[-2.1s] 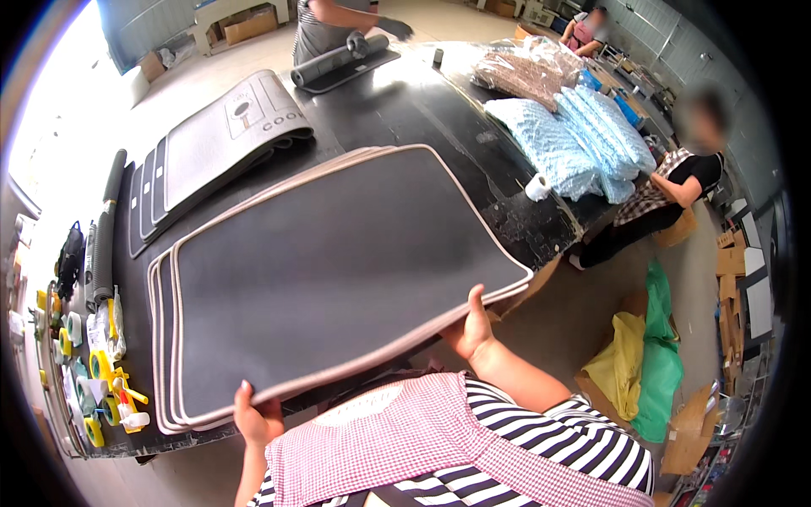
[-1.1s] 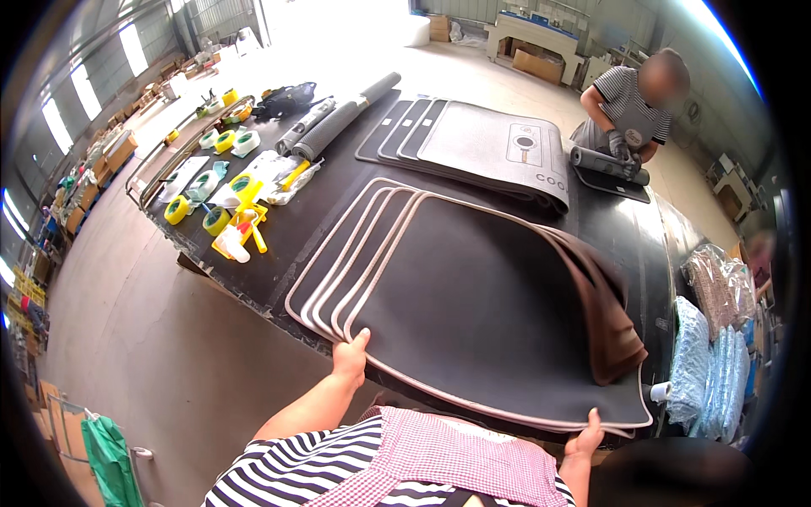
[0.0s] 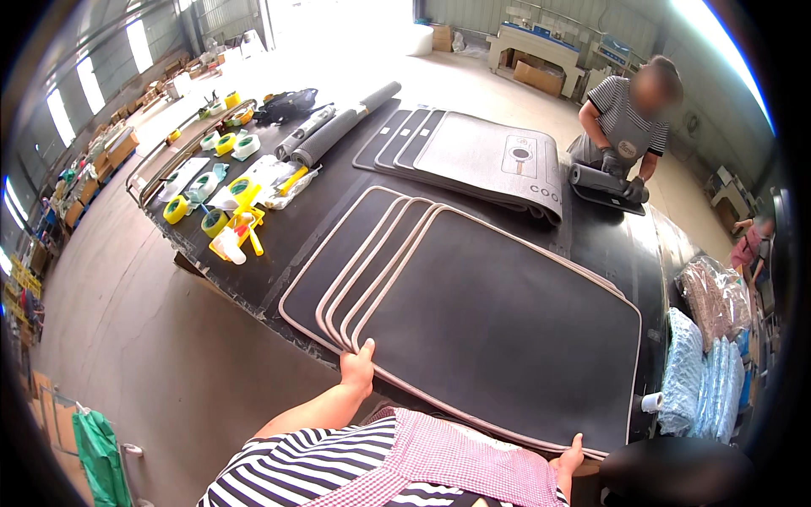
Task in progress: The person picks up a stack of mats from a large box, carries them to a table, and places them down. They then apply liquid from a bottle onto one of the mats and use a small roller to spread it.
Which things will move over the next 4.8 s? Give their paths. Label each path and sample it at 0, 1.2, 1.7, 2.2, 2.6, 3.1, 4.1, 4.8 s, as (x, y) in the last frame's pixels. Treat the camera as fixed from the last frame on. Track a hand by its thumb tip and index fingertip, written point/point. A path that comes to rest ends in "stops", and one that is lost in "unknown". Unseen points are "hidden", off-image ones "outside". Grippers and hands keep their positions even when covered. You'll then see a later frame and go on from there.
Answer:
stack of dark mats with beige trim: (479, 323) (474, 320) (499, 323) (490, 326) (487, 323) (499, 324) (488, 307) (481, 314)
left hand: (370, 338)/(369, 340) (368, 337)/(355, 334) (390, 355)/(378, 347) (387, 351)/(373, 344) (367, 311)/(343, 297) (337, 328)/(357, 330) (402, 322)/(402, 313) (388, 351)/(385, 335)
right hand: (582, 430)/(572, 429) (596, 422)/(591, 423) (607, 426)/(602, 428) (597, 432)/(590, 438) (594, 430)/(589, 433) (574, 442)/(573, 438) (566, 421)/(559, 420) (557, 417)/(551, 422)

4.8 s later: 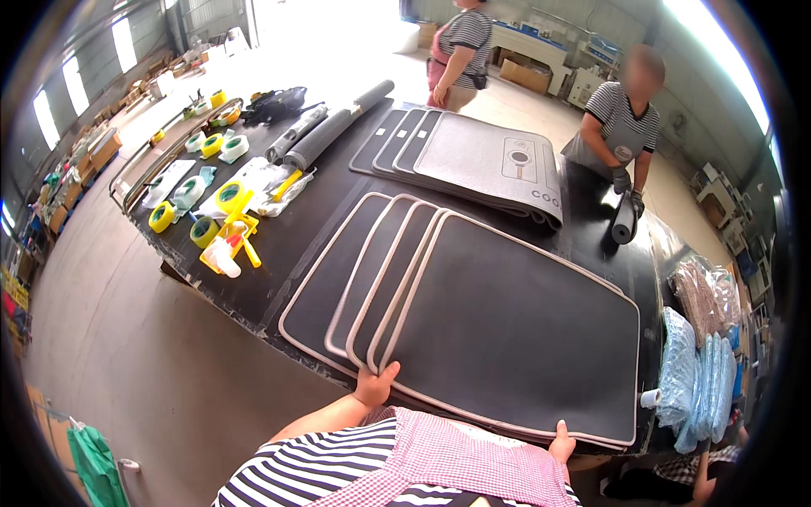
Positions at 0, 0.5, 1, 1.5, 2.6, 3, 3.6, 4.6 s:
stack of dark mats with beige trim: (488, 323) (481, 321) (472, 323) (468, 325) (469, 323) (480, 327) (483, 328) (506, 335)
left hand: (397, 366)/(393, 348) (385, 360)/(384, 360) (372, 373)/(367, 357) (365, 381)/(357, 370) (366, 383)/(361, 388) (370, 388)/(357, 388) (382, 379)/(371, 376) (376, 375)/(370, 361)
right hand: (563, 419)/(556, 423) (563, 416)/(557, 422) (569, 411)/(557, 416) (564, 413)/(556, 420) (594, 417)/(592, 421) (623, 401)/(614, 405) (606, 417)/(596, 417) (624, 412)/(625, 419)

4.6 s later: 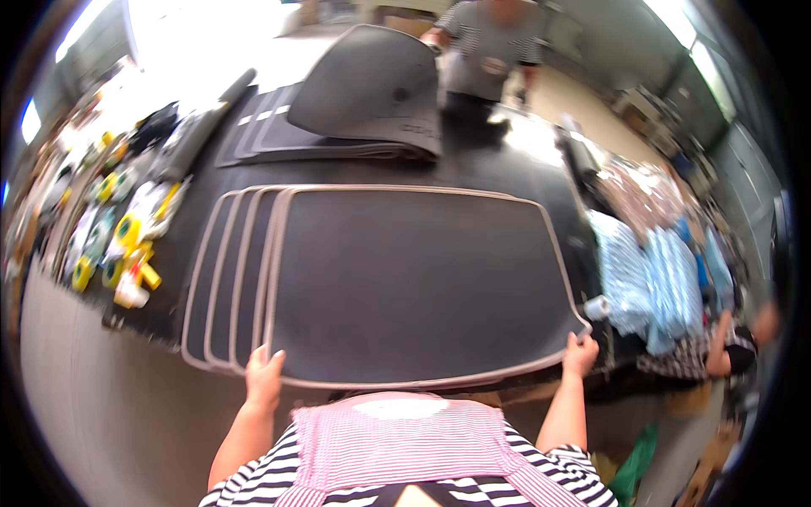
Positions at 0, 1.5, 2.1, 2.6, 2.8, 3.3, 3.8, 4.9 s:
stack of dark mats with beige trim: (399, 281) (402, 275) (415, 277) (399, 274) (394, 279) (399, 273) (410, 281) (381, 263)
left hand: (281, 355)/(274, 343) (287, 332)/(266, 320) (290, 351)/(278, 336) (283, 351)/(260, 339) (241, 364)/(226, 368) (261, 357)/(244, 353) (231, 340)/(232, 344) (272, 378)/(267, 371)
right hand: (571, 332)/(576, 338) (566, 348)/(565, 353) (590, 318)/(581, 322) (563, 330)/(561, 333) (557, 338)/(555, 345) (549, 340)/(548, 350) (531, 357)/(527, 363) (365, 349)/(364, 343)

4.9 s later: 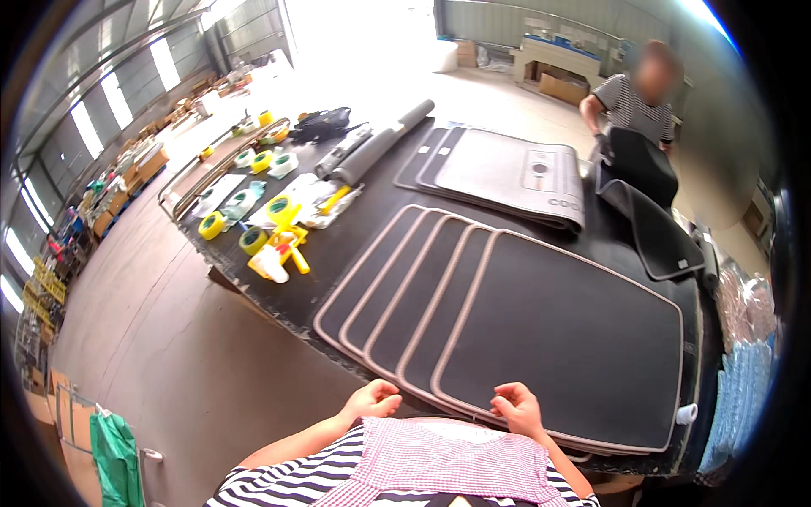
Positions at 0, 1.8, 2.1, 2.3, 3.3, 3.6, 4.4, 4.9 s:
white squeeze bottle: (274, 270) (326, 302) (306, 296) (286, 281) stops
small roller with yellow handle: (336, 198) (336, 198) (336, 198) (336, 198) (347, 211) (340, 223) (373, 240) (360, 234)
clear plastic bag: (333, 207) (333, 207) (333, 207) (333, 207) (349, 220) (353, 225) (341, 222) (345, 225)
left hand: (400, 398)/(394, 389) (332, 320)/(337, 314) (306, 308)/(313, 296) (291, 294)/(296, 283) (345, 205)/(354, 194) (348, 215)/(361, 200) (327, 238)/(332, 237) (340, 237)/(343, 236)
right hand: (497, 397)/(497, 391) (333, 320)/(337, 316) (312, 315)/(312, 298) (343, 258)/(339, 254) (344, 223)/(341, 218) (341, 230)/(338, 224) (368, 245)/(372, 241) (357, 230)/(367, 233)

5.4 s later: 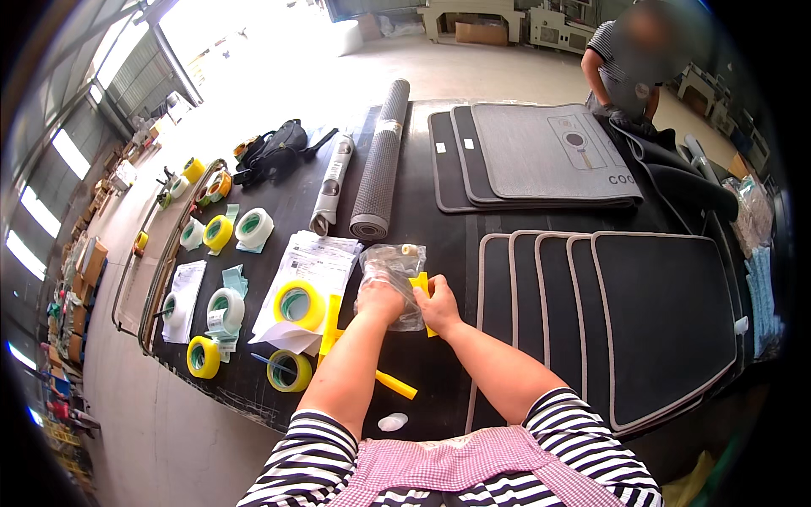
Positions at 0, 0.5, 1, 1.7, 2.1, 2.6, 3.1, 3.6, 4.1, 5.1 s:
white squeeze bottle: (393, 422) (393, 422) (393, 422) (393, 422) (393, 422) (393, 422) (393, 422) (393, 422) (393, 422) (564, 379)
small roller with yellow handle: (422, 289) (415, 288) (413, 287) (404, 288) (393, 297) stops
small stack of white labels: hidden hidden hidden (375, 288) (348, 315) (406, 375) (444, 389) (427, 398) (343, 417) (453, 410)
left hand: (394, 290)/(380, 286) (381, 293)/(380, 288) (381, 290)/(377, 290) (371, 296)/(372, 289) (341, 321)/(341, 311) (391, 372)/(389, 352) (436, 409)/(416, 364) (434, 415)/(435, 376) (349, 416)/(369, 417) (459, 408)/(468, 411)
right hand: (415, 288)/(426, 287) (410, 287)/(423, 286) (407, 285)/(420, 283) (397, 286)/(409, 286) (392, 299)/(403, 290) (412, 375)/(413, 365) (453, 399)/(456, 388) (438, 408)/(441, 395) (421, 434)/(417, 407) (574, 371)/(561, 361)

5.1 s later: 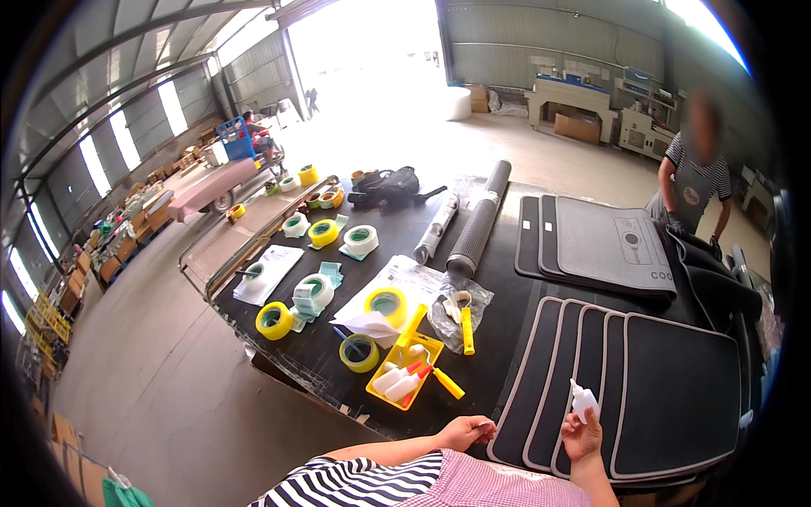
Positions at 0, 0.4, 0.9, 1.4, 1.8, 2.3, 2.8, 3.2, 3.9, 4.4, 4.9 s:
white squeeze bottle: (584, 403) (599, 378) (582, 367) (562, 355) (565, 355) (651, 375) (662, 379) (666, 378) (664, 372) stops
small stack of white labels: (483, 427) (482, 433) (480, 441) (482, 444) (481, 444) (477, 439) stops
left hand: (489, 426)/(494, 433) (485, 437)/(489, 439) (484, 440)/(491, 439) (484, 444)/(491, 441) (484, 444)/(492, 441) (481, 439)/(488, 438) (483, 427)/(483, 433) (477, 425)/(475, 428) stops
right hand: (592, 405)/(583, 401) (610, 381)/(597, 378) (576, 370)/(569, 370) (550, 362)/(552, 363) (557, 360)/(557, 362) (650, 376)/(643, 380) stops

